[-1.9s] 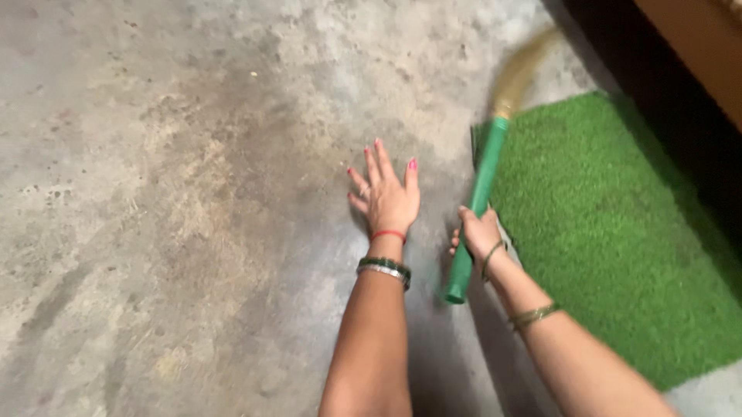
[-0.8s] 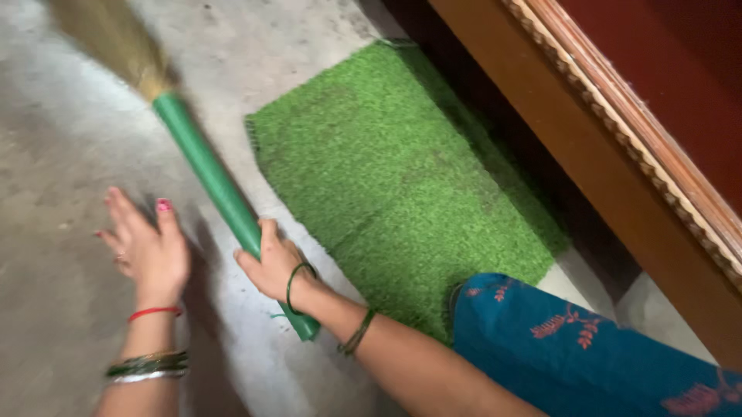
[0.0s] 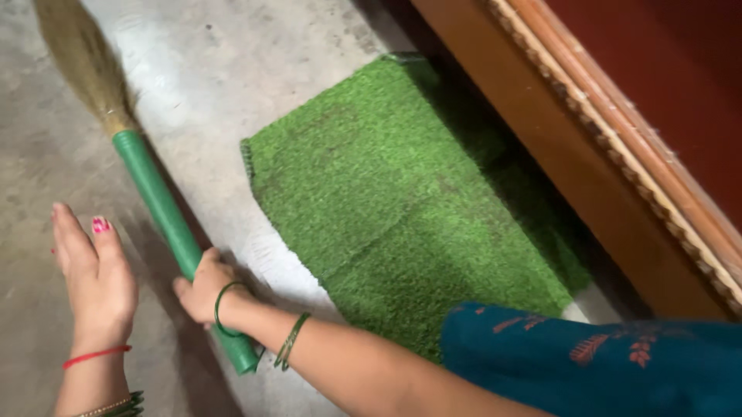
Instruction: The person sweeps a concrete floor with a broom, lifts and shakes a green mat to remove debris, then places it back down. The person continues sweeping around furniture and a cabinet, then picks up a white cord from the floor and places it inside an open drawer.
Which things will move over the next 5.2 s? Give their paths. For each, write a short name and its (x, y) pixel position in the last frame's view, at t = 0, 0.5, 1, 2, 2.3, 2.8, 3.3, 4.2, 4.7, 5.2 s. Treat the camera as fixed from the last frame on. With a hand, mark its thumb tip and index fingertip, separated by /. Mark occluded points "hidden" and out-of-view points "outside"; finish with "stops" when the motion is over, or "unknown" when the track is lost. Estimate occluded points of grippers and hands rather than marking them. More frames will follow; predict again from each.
grass broom with green handle: (133, 151) (349, 62) outside (122, 56) (66, 178) (98, 170) outside (66, 402) (180, 194) (105, 196)
left hand: (102, 224)/(58, 204) (73, 211)/(86, 205) (119, 206)/(97, 199) (74, 218)/(20, 214) (53, 238)/outside (15, 282)/outside outside outside (41, 300)/outside (54, 328)/(7, 317)
right hand: (177, 282)/(214, 263) (207, 185)/(225, 185) (254, 98)/(261, 107) (183, 138)/(199, 141) (179, 232)/(196, 218) (189, 250)/(201, 239) outside/(183, 415) outside (186, 306)/(202, 310) (165, 345)/(179, 328)

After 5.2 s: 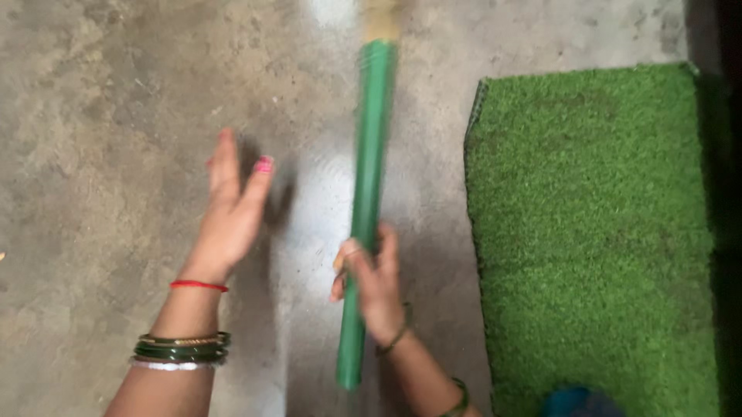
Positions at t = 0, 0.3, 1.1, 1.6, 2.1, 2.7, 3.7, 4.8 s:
grass broom with green handle: (377, 67) (430, 94) (586, 5) outside (516, 5) outside outside outside
left hand: (268, 168)/(226, 132) (288, 191)/(244, 143) (543, 231)/(407, 170) (602, 217)/(458, 168) (513, 107)/(406, 86) outside outside outside
right hand: (347, 242)/(355, 231) (365, 268)/(370, 279) (576, 273)/(576, 291) outside (546, 236)/(581, 250) (649, 118)/(648, 142) outside outside

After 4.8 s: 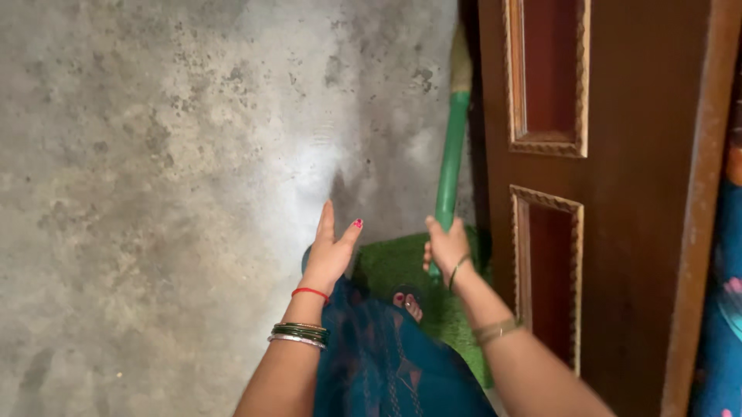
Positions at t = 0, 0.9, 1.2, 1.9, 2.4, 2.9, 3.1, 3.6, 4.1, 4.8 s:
grass broom with green handle: (458, 110) outside outside outside outside outside outside outside outside outside
left hand: (358, 224)/(328, 203) (416, 32)/outside outside outside outside outside outside outside outside outside
right hand: (429, 218)/(438, 222) outside outside outside outside outside outside outside outside outside

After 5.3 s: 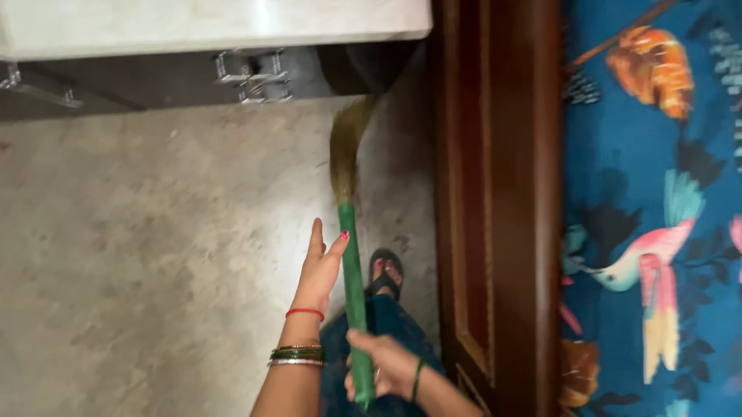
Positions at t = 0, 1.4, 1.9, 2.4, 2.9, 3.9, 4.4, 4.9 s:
grass broom with green handle: (347, 218) (235, 207) (210, 253) (159, 217) (167, 301) (192, 329) (194, 373) (230, 371)
left hand: (346, 236)/(318, 221) (211, 346)/(218, 331) (203, 342)/(214, 325) (193, 348)/(206, 333) (193, 370)/(207, 356) (190, 415)/(203, 408) (218, 416)/(222, 413) outside
right hand: (355, 328)/(352, 351) (282, 280)/(305, 271) (280, 312)/(290, 281) (225, 274)/(241, 256) (256, 366)/(270, 345) outside/(277, 415) outside outside

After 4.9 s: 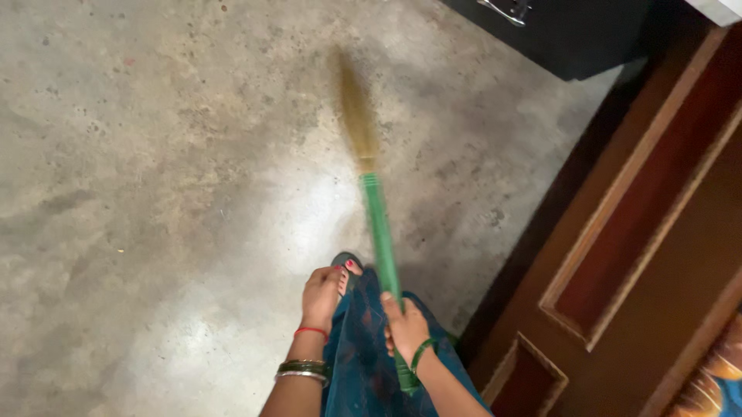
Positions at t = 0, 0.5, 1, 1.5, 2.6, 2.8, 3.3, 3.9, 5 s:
grass broom with green handle: (372, 191) (412, 247) (305, 211) (336, 256) (197, 287) (188, 278) (199, 296) (271, 244) (203, 171)
left hand: (335, 268)/(336, 269) (343, 299)/(342, 301) (300, 276)/(301, 278) (287, 301)/(291, 301) (193, 336)/(206, 334) (190, 342)/(205, 343) (199, 325)/(204, 323) (219, 309)/(244, 308) (224, 224)/(248, 230)
right hand: (386, 292)/(386, 310) (395, 332)/(397, 350) (319, 311)/(338, 321) (320, 351)/(341, 363) (230, 360)/(246, 380) (230, 365)/(245, 387) (223, 371)/(236, 393) (272, 321)/(275, 347) (256, 239)/(274, 259)

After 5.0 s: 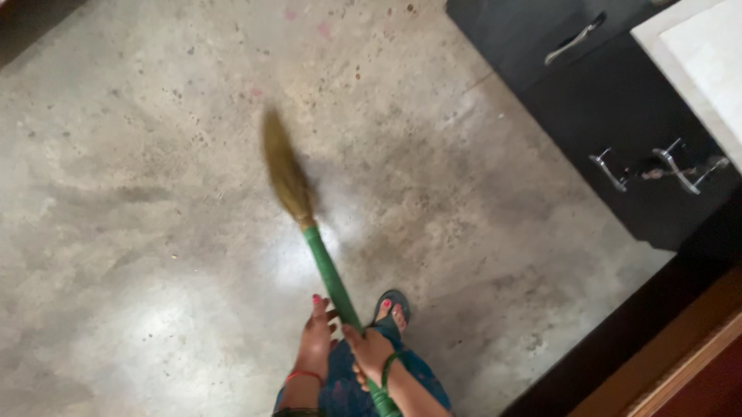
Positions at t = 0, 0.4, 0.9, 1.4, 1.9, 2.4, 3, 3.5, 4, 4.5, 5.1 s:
grass broom with green handle: (315, 241) (442, 222) (448, 94) (380, 101) (336, 71) (359, 8) outside outside outside outside outside
left hand: (317, 298)/(326, 300) (343, 258)/(355, 261) (354, 196)/(366, 207) (315, 168)/(331, 186) (286, 142)/(309, 163) (281, 112)/(304, 133) (334, 41)/(349, 67) (336, 17)/(346, 37) outside/(348, 3) (323, 11)/(334, 38) (259, 70)/(262, 97)
right hand: (346, 327)/(355, 350) (416, 298)/(405, 323) (433, 165)/(431, 191) (381, 183)/(406, 188) (347, 178)/(353, 194) (378, 87)/(383, 117) (378, 41)/(387, 70) outside/(412, 10) outside (367, 9)/(392, 22) (354, 62)/(368, 87)

